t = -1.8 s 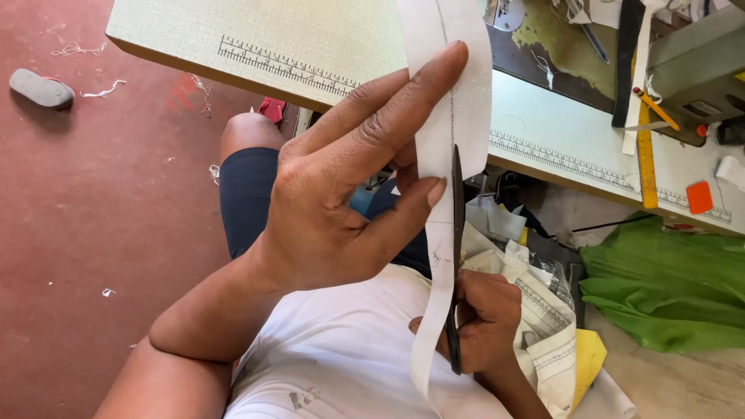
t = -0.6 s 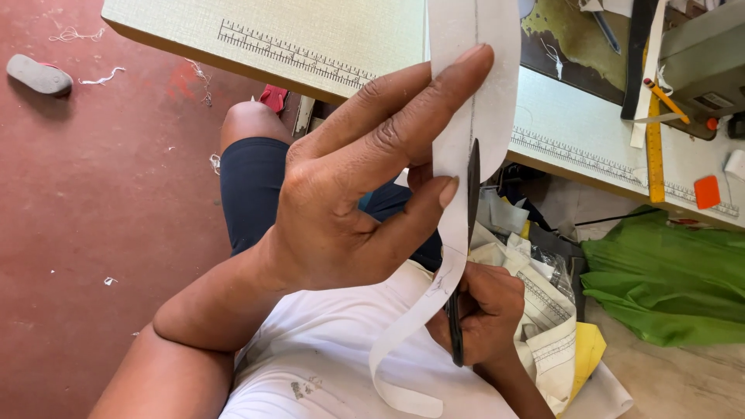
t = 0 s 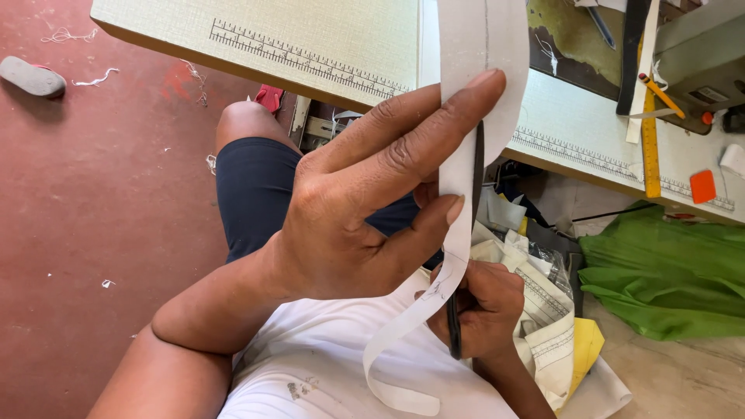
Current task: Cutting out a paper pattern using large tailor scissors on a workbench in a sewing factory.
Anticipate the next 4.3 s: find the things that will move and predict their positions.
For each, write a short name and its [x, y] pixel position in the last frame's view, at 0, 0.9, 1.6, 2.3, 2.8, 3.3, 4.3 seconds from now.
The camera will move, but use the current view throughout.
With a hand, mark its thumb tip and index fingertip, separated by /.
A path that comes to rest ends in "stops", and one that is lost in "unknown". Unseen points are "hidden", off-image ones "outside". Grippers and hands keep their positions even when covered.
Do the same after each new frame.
black tailor scissors: [469, 239] [460, 239] [455, 247] [470, 242] [459, 248] [464, 247] [474, 238]
narrow white paper strip: [447, 279] [434, 285] [420, 303] [416, 319] [401, 323] [397, 326] [413, 330]
wide white paper pattern piece: [509, 52] [496, 78] [488, 84] [522, 81] [497, 86] [505, 89] [493, 94]
left hand: [453, 178]/[475, 103] [436, 157]/[450, 80] [424, 138]/[438, 73] [451, 181]/[461, 112] [435, 148]/[446, 93] [445, 172]/[455, 117] [459, 183]/[459, 110]
right hand: [426, 290]/[436, 287] [428, 290]/[468, 310] [418, 297]/[458, 315] [418, 300]/[433, 289] [432, 292]/[467, 315] [416, 294]/[432, 287] [422, 293]/[440, 285]

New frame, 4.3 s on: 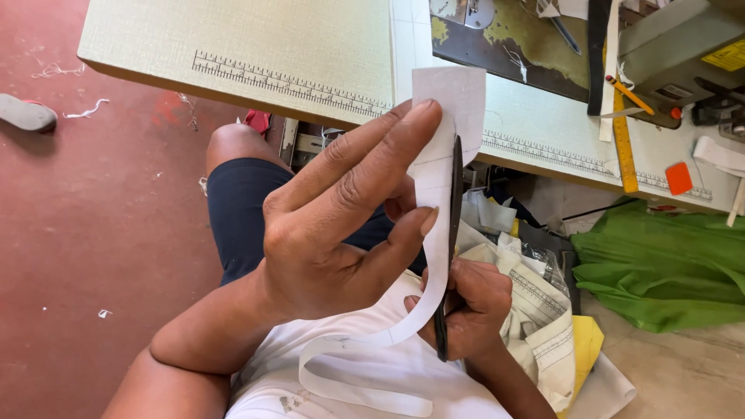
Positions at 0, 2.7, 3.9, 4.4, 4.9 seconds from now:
black tailor scissors: [451, 244] [568, 133] stops
narrow white paper strip: [390, 335] [297, 77] [346, 118] [361, 120] [367, 122]
wide white paper pattern piece: [469, 105] [513, 111] stops
right hand: [408, 301]/[427, 292] [277, 139]/[328, 85] [480, 155]/[481, 144] [495, 159]/[497, 151] [501, 159]/[505, 152]

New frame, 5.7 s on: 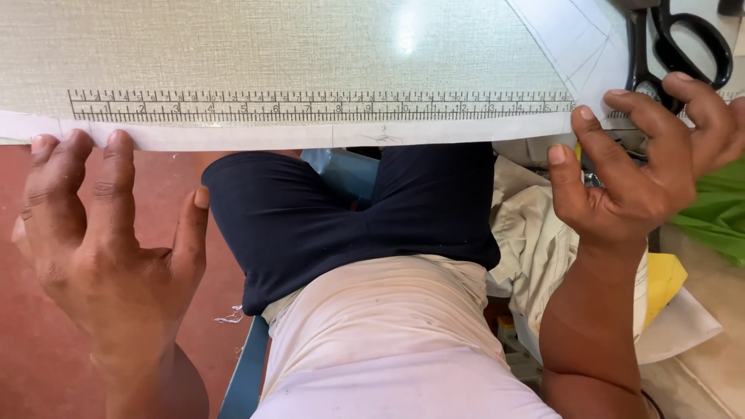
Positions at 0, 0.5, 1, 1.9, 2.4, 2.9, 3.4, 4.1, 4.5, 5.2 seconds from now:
narrow white paper strip: [320, 135] [313, 145] [330, 135] [344, 137] [333, 137] [299, 141] [367, 411] [496, 403] outside outside
left hand: [198, 181]/[120, 137] [194, 191]/[116, 146] [202, 185]/[126, 139] [207, 176]/[145, 136] [184, 170]/[144, 144] [113, 133]/[101, 138] outside/[162, 320] outside/[445, 397] outside outside

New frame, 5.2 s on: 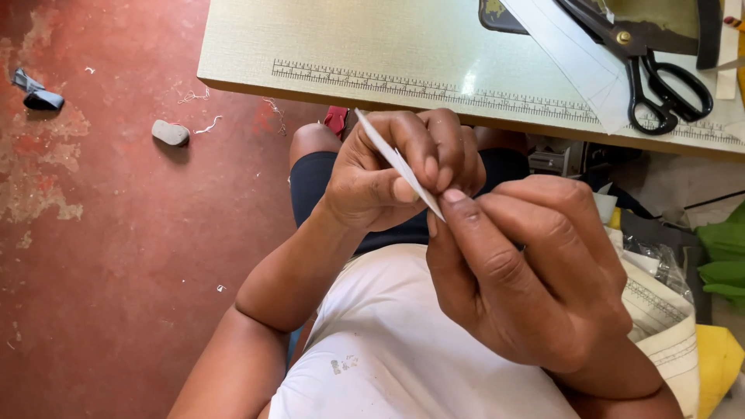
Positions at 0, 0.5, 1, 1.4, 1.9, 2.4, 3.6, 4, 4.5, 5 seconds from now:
narrow white paper strip: [398, 163] [406, 167] [411, 161] [413, 153] [419, 154] [437, 149] [460, 129] [468, 158] [495, 184] [504, 189]
left hand: [410, 188]/[426, 182] [400, 193]/[420, 189] [399, 189]/[419, 191] [402, 180]/[419, 181] [406, 182]/[424, 182] [428, 177]/[433, 172] [434, 136]/[430, 135] [446, 170]/[456, 161] [476, 191]/[475, 178] [472, 182]/[459, 188]
right hand: [433, 220]/[449, 193] [427, 219]/[439, 203] [418, 220]/[432, 208] [414, 220]/[429, 210] [420, 221]/[435, 213] [437, 215]/[452, 211] [497, 309]/[529, 272] [485, 173]/[502, 175] [526, 183]/[536, 170] [518, 194]/[531, 180]

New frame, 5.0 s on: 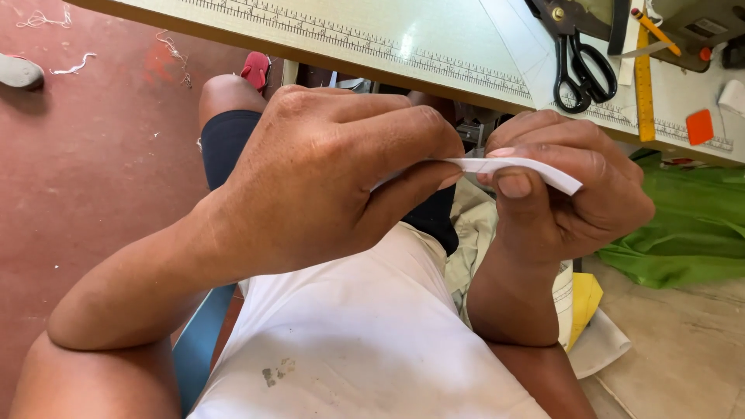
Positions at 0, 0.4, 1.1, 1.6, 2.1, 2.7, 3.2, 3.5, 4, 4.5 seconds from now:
narrow white paper strip: [489, 165] [481, 152] [453, 157] [436, 186] [438, 220] [431, 214] [414, 193] [360, 153] [339, 137] [353, 133]
left hand: [461, 157]/[440, 162] [455, 145]/[431, 152] [418, 147]/[397, 157] [394, 148]/[368, 156] [394, 186]/[385, 185] [380, 186]/[378, 183] [368, 186]/[339, 167] [245, 112]/[217, 104] [177, 71]/[171, 90] [212, 63]/[208, 73]
right hand: [504, 172]/[510, 155] [515, 160]/[517, 158] [474, 160]/[486, 154] [486, 201]/[492, 186] [504, 229]/[491, 221] [483, 218]/[483, 215] [484, 209]/[488, 202] [491, 181]/[498, 182] [496, 170]/[492, 180] [495, 174]/[501, 176]

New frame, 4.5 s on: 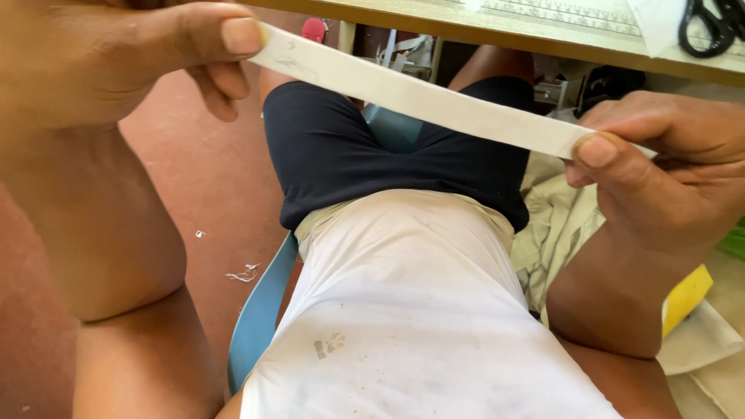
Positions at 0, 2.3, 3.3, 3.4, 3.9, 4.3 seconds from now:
narrow white paper strip: [407, 95] [359, 89] [420, 88] [426, 96] [420, 71] outside
left hand: [257, 24]/[256, 37] [238, 29]/[248, 40] [448, 133]/[447, 128] [448, 136]/[448, 134] [472, 134]/[459, 122] outside
right hand: [584, 139]/[591, 141] [493, 133]/[505, 149] [465, 129]/[468, 143] [465, 133]/[470, 148] [488, 136]/[488, 137] outside

